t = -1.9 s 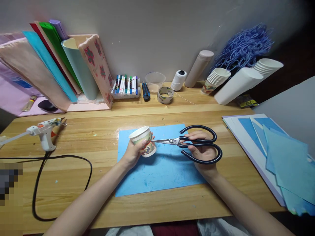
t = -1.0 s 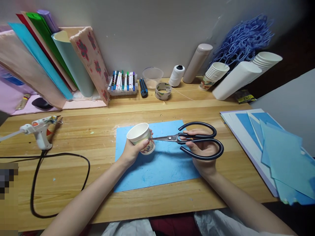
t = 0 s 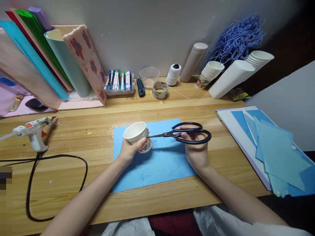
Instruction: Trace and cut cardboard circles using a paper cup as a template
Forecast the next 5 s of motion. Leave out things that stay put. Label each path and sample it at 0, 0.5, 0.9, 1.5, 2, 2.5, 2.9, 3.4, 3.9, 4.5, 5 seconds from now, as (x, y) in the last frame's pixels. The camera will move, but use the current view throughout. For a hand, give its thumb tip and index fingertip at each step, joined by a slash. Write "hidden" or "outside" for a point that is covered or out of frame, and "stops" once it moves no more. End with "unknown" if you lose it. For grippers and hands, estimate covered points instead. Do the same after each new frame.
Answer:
black scissors: (181, 134) (186, 138) (188, 142) (183, 134) (185, 136) (183, 138) (183, 136) (194, 124) (191, 120) (167, 108) (169, 107)
left hand: (147, 138)/(144, 126) (143, 135)/(146, 130) (142, 134)/(147, 131) (148, 143)/(143, 128) (148, 144)/(145, 128) (148, 144)/(144, 128) (147, 143)/(144, 128) (151, 152)/(144, 128) (152, 146)/(143, 126) (147, 142)/(145, 127) (146, 138)/(144, 126)
right hand: (180, 132)/(181, 127) (183, 144)/(187, 134) (182, 149)/(187, 139) (184, 131)/(184, 129) (186, 136)/(187, 131) (183, 140)/(187, 133) (184, 134)/(184, 131) (199, 120)/(196, 118) (183, 123)/(181, 116) (159, 112)/(156, 112) (143, 133)/(146, 130)

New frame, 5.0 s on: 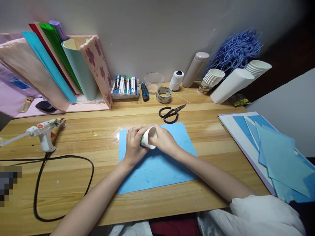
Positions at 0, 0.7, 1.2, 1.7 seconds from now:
printed paper cup: (148, 138) (149, 137) (149, 131) (203, 166)
left hand: (152, 140)/(151, 129) (151, 141)/(149, 128) (152, 143)/(136, 123) outside
right hand: (148, 135)/(151, 132) (150, 133)/(151, 133) (222, 176)/(212, 168) outside

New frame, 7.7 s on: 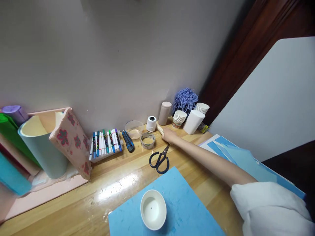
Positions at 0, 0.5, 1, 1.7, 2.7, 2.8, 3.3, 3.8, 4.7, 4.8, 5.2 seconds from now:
printed paper cup: (154, 210) (154, 210) (154, 210) (139, 178) (124, 163) stops
bundle of wooden sticks: (160, 129) (165, 134) stops
single wooden stick: hidden hidden (178, 139) (217, 196) (225, 235) (216, 229) outside stops
purple yarn bundle: (185, 101) (185, 101) (185, 101) (185, 101) (185, 101) (185, 101) (185, 97) (186, 91) (202, 174) (203, 176) (188, 169)
right hand: (162, 136)/(163, 132) (168, 135)/(169, 135) (173, 140)/(176, 143) (189, 182)/(186, 180) (190, 212)/(185, 210) (192, 214)/(189, 216) (192, 98)/(192, 89) (200, 87)/(194, 84) unknown

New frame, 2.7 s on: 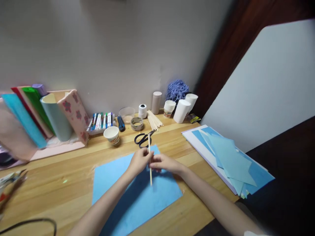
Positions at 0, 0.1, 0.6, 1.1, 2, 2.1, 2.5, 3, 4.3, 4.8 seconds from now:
single wooden stick: (150, 160) (150, 161) (175, 172) stops
purple yarn bundle: (178, 90) (178, 90) (175, 88) (176, 83) (162, 140) (162, 141) (161, 143) (164, 136) (171, 135) (169, 138)
left hand: (153, 151)/(151, 157) (154, 152)/(150, 161) (174, 110)/(173, 113) (172, 97)/(175, 99) (136, 142)/(139, 149) (133, 142)/(136, 149) (88, 139)/(90, 152) (102, 146)/(104, 156) unknown
right hand: (149, 166)/(150, 169) (150, 167)/(152, 173) (176, 87)/(178, 80) (186, 78)/(182, 76) unknown

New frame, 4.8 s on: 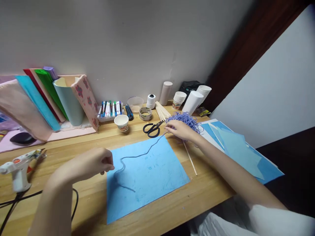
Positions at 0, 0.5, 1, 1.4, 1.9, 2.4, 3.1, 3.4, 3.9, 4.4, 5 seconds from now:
black scissors: (154, 128) (151, 130) (167, 129) (152, 153) (156, 152) (158, 148) (160, 148) (174, 136) (151, 151) (140, 152) (139, 151)
purple yarn bundle: (184, 122) (184, 122) (184, 122) (184, 122) (184, 122) (184, 122) (184, 122) (184, 122) (184, 122) (184, 122) (185, 111)
piece of purple yarn: (129, 157) (131, 164) (124, 161) (124, 154) (125, 156) hidden hidden hidden (122, 165) (121, 153) (121, 153)
left hand: (115, 166)/(111, 170) (141, 155)/(141, 152) (135, 139)/(135, 142) (132, 124)/(131, 125) (146, 136)/(149, 131) (147, 134)/(147, 140) (151, 145)/(152, 150) (151, 141)/(155, 145) (138, 153)/(137, 148) (143, 149)/(139, 152) (175, 130)/(171, 121)
right hand: (166, 126)/(167, 128) (147, 115)/(147, 115) (160, 125)/(167, 130) (161, 136)/(147, 158) (161, 143)/(150, 161) (166, 140)/(152, 156) (176, 138)/(156, 154) (178, 132)/(166, 142) (150, 145)/(151, 153) (149, 147)/(147, 145) (189, 110)/(183, 103)

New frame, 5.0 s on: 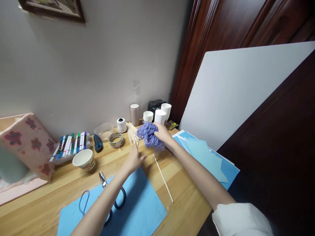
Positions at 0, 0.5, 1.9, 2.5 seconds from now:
purple yarn bundle: (150, 135) (172, 122) (165, 136) (165, 136)
small yellow and black packet: (171, 125) hidden (177, 123) outside
left hand: (145, 155)/(141, 146) (161, 143)/(160, 134) (157, 159)/(156, 151) outside
right hand: (155, 132)/(149, 126) (176, 127)/(176, 117) (172, 127)/(178, 117) unknown

